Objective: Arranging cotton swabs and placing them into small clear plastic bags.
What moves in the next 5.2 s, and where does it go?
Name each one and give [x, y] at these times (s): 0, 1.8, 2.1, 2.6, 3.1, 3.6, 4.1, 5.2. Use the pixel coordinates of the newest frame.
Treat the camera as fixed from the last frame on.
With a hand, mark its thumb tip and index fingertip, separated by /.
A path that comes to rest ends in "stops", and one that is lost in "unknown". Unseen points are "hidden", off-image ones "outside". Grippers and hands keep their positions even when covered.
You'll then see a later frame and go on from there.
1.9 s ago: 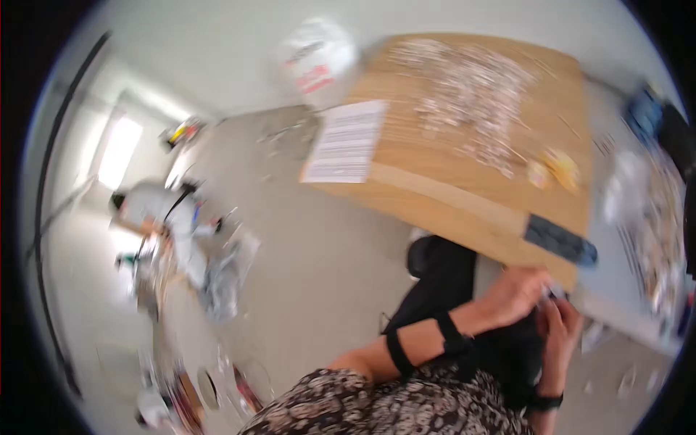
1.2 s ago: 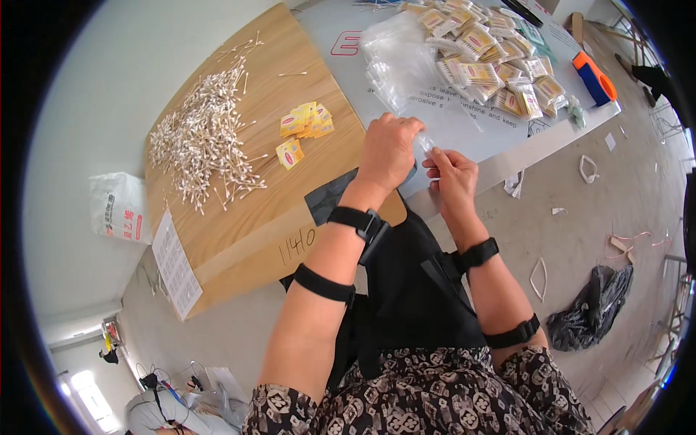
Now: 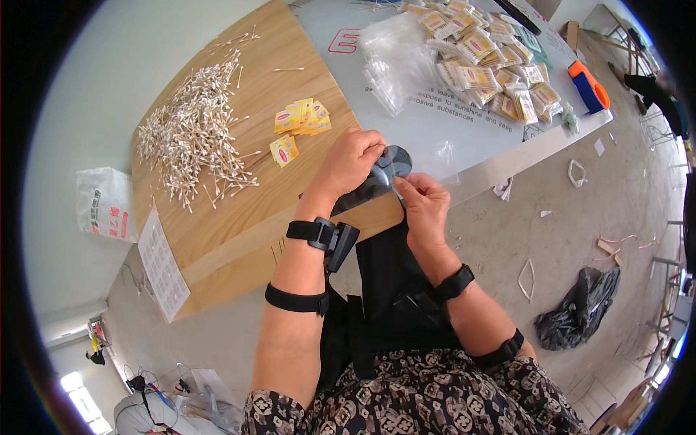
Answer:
small clear plastic bag: [426, 170] [393, 169] stops
bunch of cotton swabs: hidden hidden hidden hidden [292, 207] [284, 225] [288, 229] [288, 231]
left hand: [382, 147]/[384, 147] [266, 274]/[260, 264] [287, 255]/[276, 245] [270, 203]/[257, 186] [291, 212]/[279, 207] [282, 233]/[274, 230] [283, 239]/[275, 234] [284, 241]/[279, 236]

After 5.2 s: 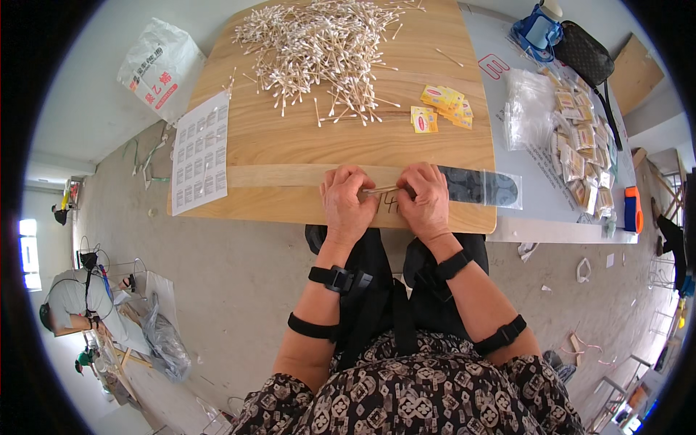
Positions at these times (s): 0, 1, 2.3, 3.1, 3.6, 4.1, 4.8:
left hand: [369, 196]/[369, 188] [354, 155]/[347, 152] [361, 146]/[368, 132] [366, 175]/[366, 162] [371, 184]/[366, 170] stops
right hand: [404, 192]/[405, 187] [403, 192]/[405, 189] [393, 193]/[398, 169] [398, 194]/[399, 187] stops

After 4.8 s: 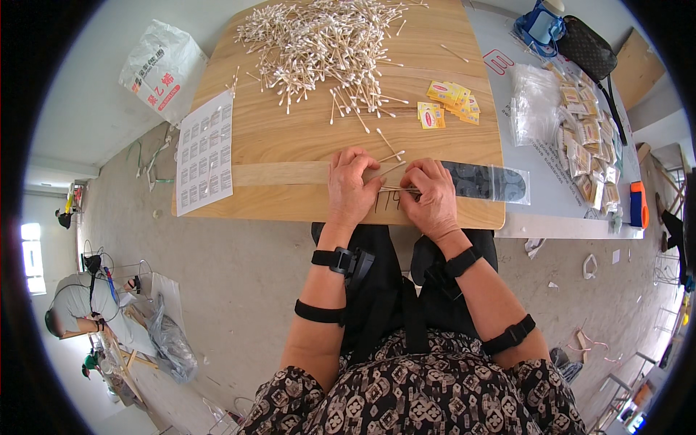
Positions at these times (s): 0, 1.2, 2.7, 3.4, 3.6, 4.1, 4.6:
left hand: [380, 180]/[375, 167] [381, 178]/[379, 171] [355, 120]/[346, 121] [361, 146]/[360, 143] [378, 137]/[367, 124] [369, 138]/[361, 140] [332, 108]/[322, 112]
right hand: [405, 192]/[409, 187] [405, 192]/[407, 170] [405, 192]/[411, 183] stops

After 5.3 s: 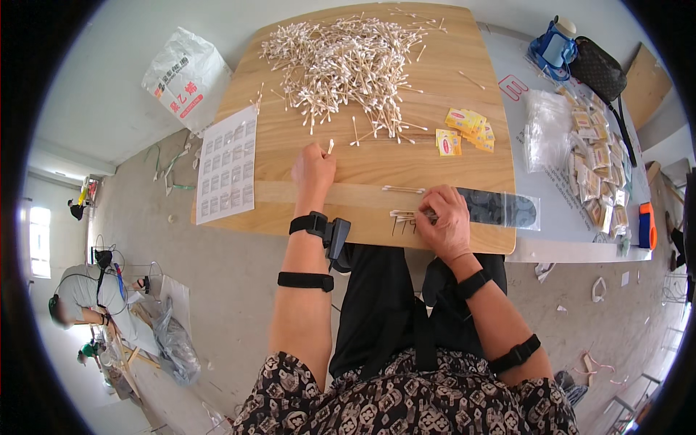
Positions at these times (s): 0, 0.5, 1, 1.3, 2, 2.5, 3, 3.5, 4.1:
bunch of cotton swabs: [410, 215] [410, 217] [412, 216] [411, 216] [410, 215] [423, 205] [423, 199] [425, 204] [440, 204]
left hand: [328, 157]/[324, 159] [393, 164]/[383, 164] [356, 162]/[349, 159] [374, 148]/[367, 152] [390, 177]/[390, 171] [418, 207]/[411, 179] [436, 220]/[428, 179] [401, 187]/[385, 167] [449, 231]/[434, 187]
right hand: [422, 214]/[427, 210] [423, 214]/[428, 210] [424, 214]/[431, 211] [423, 215]/[428, 211] [424, 211]/[430, 209] [444, 197]/[444, 193] [458, 194]/[457, 190] [468, 187]/[459, 174] [484, 190]/[470, 177]

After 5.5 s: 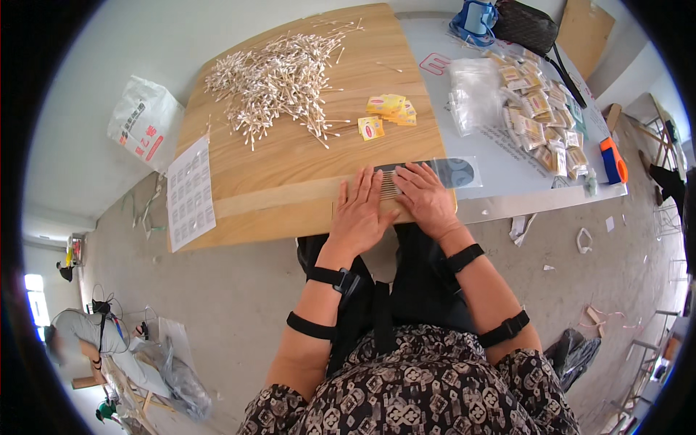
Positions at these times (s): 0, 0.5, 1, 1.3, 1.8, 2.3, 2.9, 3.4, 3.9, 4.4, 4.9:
small clear plastic bag: [460, 172] [465, 170] [470, 170] hidden hidden hidden hidden [474, 173] hidden hidden hidden
bunch of cotton swabs: [388, 185] [399, 175] [418, 179] stops
left hand: [394, 211]/[378, 172] [410, 200]/[388, 163] [427, 205]/[413, 169] [431, 194]/[417, 160] [420, 192]/[416, 160] [417, 193]/[416, 185] [424, 185]/[407, 154] [435, 190]/[416, 155] [418, 189]/[415, 175] [421, 189]/[414, 171] [426, 196]/[395, 160]
right hand: [400, 198]/[395, 177] [435, 180]/[440, 177] [439, 174]/[444, 173] [436, 176]/[442, 174] [436, 176]/[442, 175] [435, 176]/[440, 174] [435, 176]/[439, 176] [436, 179]/[440, 177] [435, 179]/[441, 177] [440, 184]/[440, 169] [441, 193]/[434, 160]

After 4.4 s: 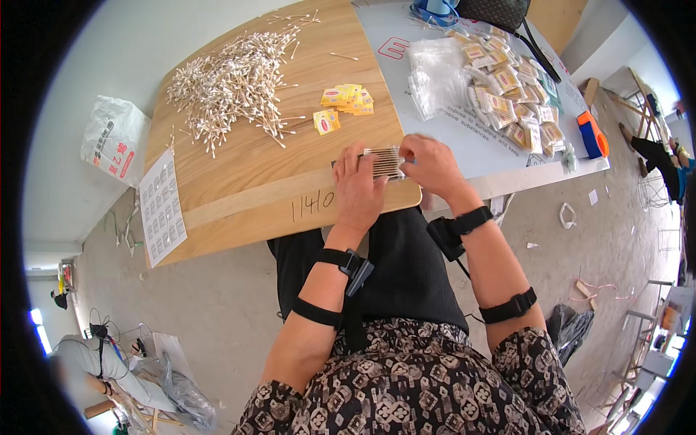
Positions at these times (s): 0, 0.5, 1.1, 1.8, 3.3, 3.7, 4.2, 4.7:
bunch of cotton swabs: [384, 162] [384, 164] [393, 163] [397, 162] stops
yellow label card: [326, 121] [326, 121] [326, 121] [326, 121] [328, 124] [327, 125] [329, 125] [359, 121]
left hand: [385, 178]/[376, 160] [391, 185]/[356, 150] [404, 182]/[364, 149] [401, 179]/[366, 144] [325, 138]/[317, 126] [324, 137]/[314, 129] [320, 138]/[312, 134] [360, 126]/[349, 117]
right hand: [405, 171]/[404, 156] [406, 180]/[397, 147] [404, 180]/[397, 146] [420, 146]/[419, 149] [402, 180]/[405, 174] stops

